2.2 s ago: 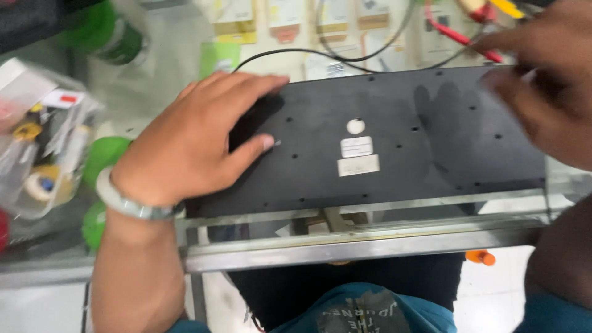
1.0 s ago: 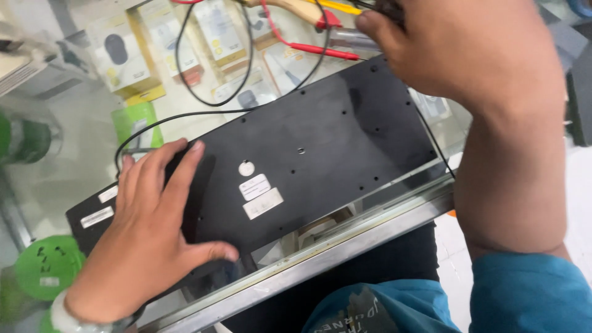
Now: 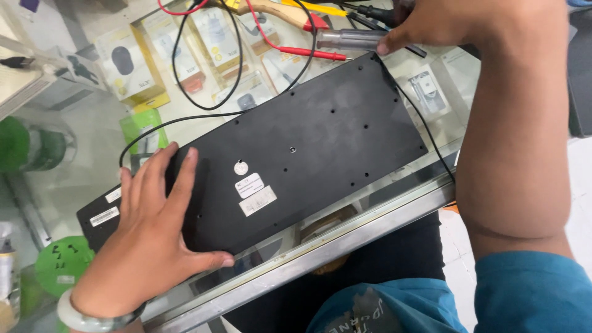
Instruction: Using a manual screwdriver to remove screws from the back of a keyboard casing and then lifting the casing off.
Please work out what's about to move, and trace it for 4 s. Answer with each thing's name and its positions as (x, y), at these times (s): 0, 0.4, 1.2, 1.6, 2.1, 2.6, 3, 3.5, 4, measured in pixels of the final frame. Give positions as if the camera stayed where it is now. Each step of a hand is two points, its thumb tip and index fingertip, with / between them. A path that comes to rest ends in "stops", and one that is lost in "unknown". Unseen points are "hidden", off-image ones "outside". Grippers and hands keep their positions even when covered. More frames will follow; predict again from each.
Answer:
screwdriver with clear handle and red collar: hidden hidden hidden hidden (100, 164) (118, 158) (114, 171) (117, 168) (129, 163)
left hand: (231, 263)/(196, 148) (72, 235)/(78, 193) (78, 236)/(109, 206) (158, 215)/(146, 189) (194, 206)/(163, 197) (196, 205)/(162, 190) (201, 205)/(164, 180) (200, 206)/(163, 181) (200, 205)/(163, 176)
right hand: (381, 50)/(403, 35) (363, 42)/(362, 27) (345, 180)/(279, 90) unknown

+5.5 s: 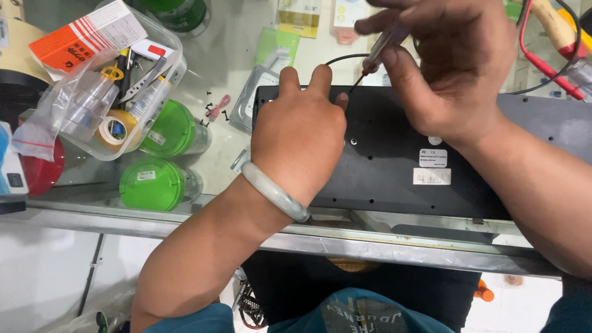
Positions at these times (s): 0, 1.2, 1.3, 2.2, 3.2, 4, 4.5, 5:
screwdriver with clear handle and red collar: (377, 56) (378, 52) (379, 53) (389, 56) (403, 43) (392, 50) (398, 50) hidden
left hand: (342, 104)/(323, 116) (329, 101)/(328, 102) (332, 96)/(332, 98) (328, 88)/(331, 96) (325, 82)/(330, 89) (219, 90)/(217, 98) (254, 64)/(254, 69) (293, 58)/(309, 62)
right hand: (382, 51)/(413, 23) (395, 45)/(416, 16) (378, 58)/(419, 23) (398, 44)/(410, 24) (421, 29)/(450, 10) (413, 26)/(437, 1) (421, 34)/(435, 12) (406, 63)/(400, 54)

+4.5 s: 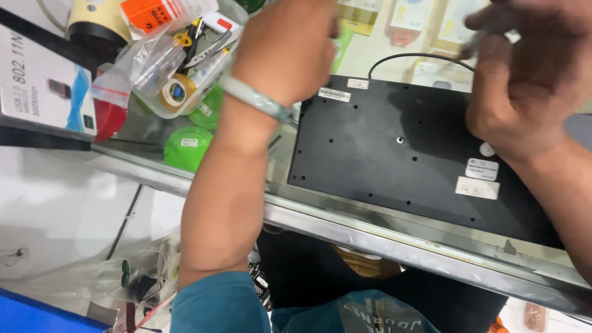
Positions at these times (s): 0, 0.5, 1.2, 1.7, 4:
black keyboard back casing: (472, 165) (472, 165) (472, 165) (472, 165) (535, 92)
screwdriver with clear handle and red collar: (472, 46) hidden hidden hidden outside
left hand: (315, 47)/(314, 51) (357, 44)/(371, 51) (384, 228)/(474, 97) (370, 209)/(461, 97) (329, 111)/(369, 89)
right hand: (501, 32)/(525, 9) (478, 61)/(474, 51) outside outside outside

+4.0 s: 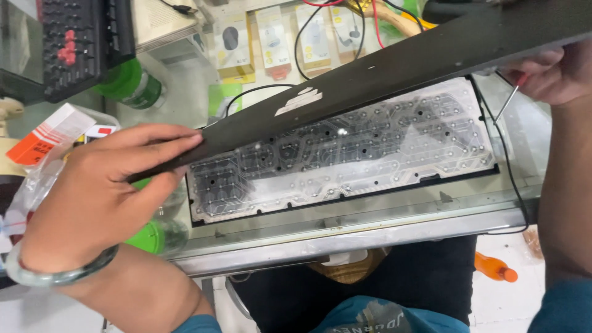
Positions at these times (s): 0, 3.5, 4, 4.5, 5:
black keyboard back casing: (342, 91) (292, 30) outside outside outside
screwdriver with clear handle and red collar: (520, 83) hidden (513, 83) (490, 63) (491, 64)
left hand: (174, 174)/(200, 146) (210, 142)/(198, 121) (165, 106)/(148, 71) (117, 57)/(144, 49) (144, 56)/(109, 25)

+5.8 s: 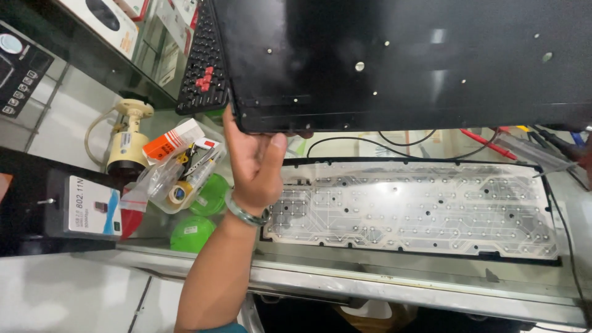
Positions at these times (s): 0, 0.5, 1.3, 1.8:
black keyboard back casing: (426, 56) (421, 60) (403, 85) (409, 77)
screwdriver with clear handle and red collar: (574, 166) (570, 173) (586, 173) (590, 172)
left hand: (280, 136)/(244, 88) (258, 116)/(225, 83) (259, 120)/(236, 80) (244, 107)/(232, 80)
right hand: (558, 141)/(580, 153) outside outside outside

